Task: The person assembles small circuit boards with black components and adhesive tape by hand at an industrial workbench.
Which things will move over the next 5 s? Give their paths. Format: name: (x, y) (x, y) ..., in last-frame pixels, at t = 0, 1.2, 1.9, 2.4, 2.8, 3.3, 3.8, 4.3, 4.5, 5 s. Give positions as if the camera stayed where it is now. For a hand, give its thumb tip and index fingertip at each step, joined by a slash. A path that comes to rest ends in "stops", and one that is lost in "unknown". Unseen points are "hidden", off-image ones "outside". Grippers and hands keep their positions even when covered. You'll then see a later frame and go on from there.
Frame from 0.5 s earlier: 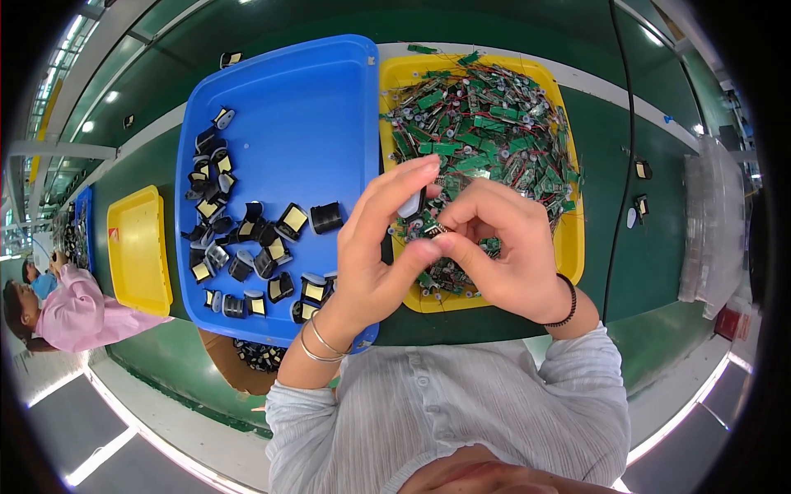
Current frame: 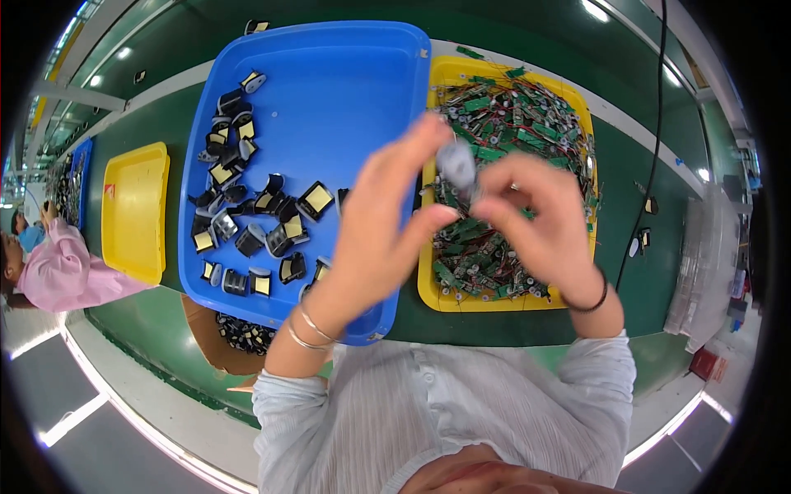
black housing with grey cap and fitted circuit board: (457, 170) (306, 18) stops
black housing with grey cap and yellow tape: (344, 201) (405, 157) (447, 178) (448, 194) (450, 195) (452, 202) (452, 205) (456, 219) (455, 220) (444, 217)
small green circuit board with wires: hidden hidden (476, 204) (468, 216) (465, 221) (469, 232) (471, 230) (474, 250) (472, 249) (464, 246)
left hand: (452, 207)/(443, 135) (427, 181)/(400, 166) (461, 213)/(439, 175) (461, 236)/(443, 189) (459, 238)/(445, 195) (458, 245)/(454, 206) (460, 244)/(450, 214) (469, 264)/(451, 237) (468, 265)/(453, 237) (458, 254)/(443, 237)
right hand: (480, 204)/(487, 189) (499, 139)/(509, 127) (489, 210)/(477, 188) (479, 220)/(479, 204) (473, 221)/(475, 214) (471, 230)/(473, 233) (474, 228)/(480, 236) (479, 246)/(486, 253) (477, 248)/(485, 255) (461, 242)/(477, 242)

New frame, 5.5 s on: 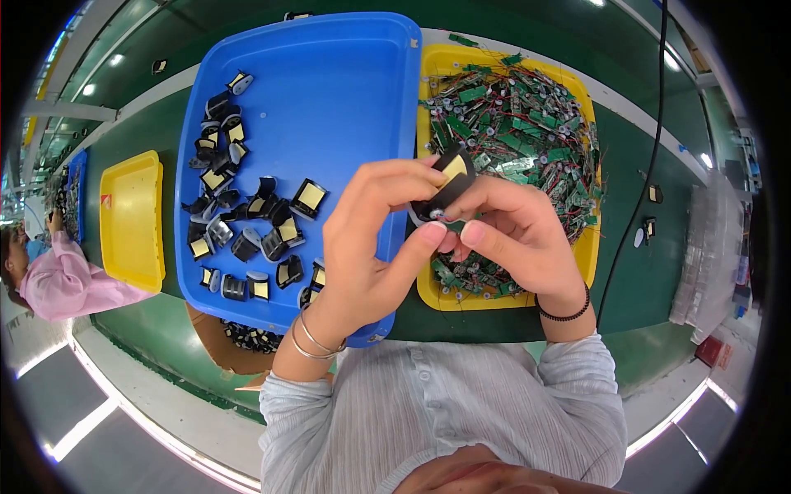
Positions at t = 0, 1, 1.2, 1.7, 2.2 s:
black housing with grey cap and yellow tape: (445, 185) (440, 215) (427, 222) (436, 229) (429, 236)
small green circuit board with wires: (454, 226) (463, 242) (474, 232) (462, 231) (459, 238)
left hand: (440, 225)/(433, 190) (446, 245)/(429, 199) (434, 231)/(427, 191) (436, 232)/(439, 197) (440, 245)/(428, 197)
right hand: (463, 222)/(449, 224) (472, 263)/(469, 239) (478, 252)/(487, 226) (476, 244)/(492, 229) (467, 249)/(493, 238)

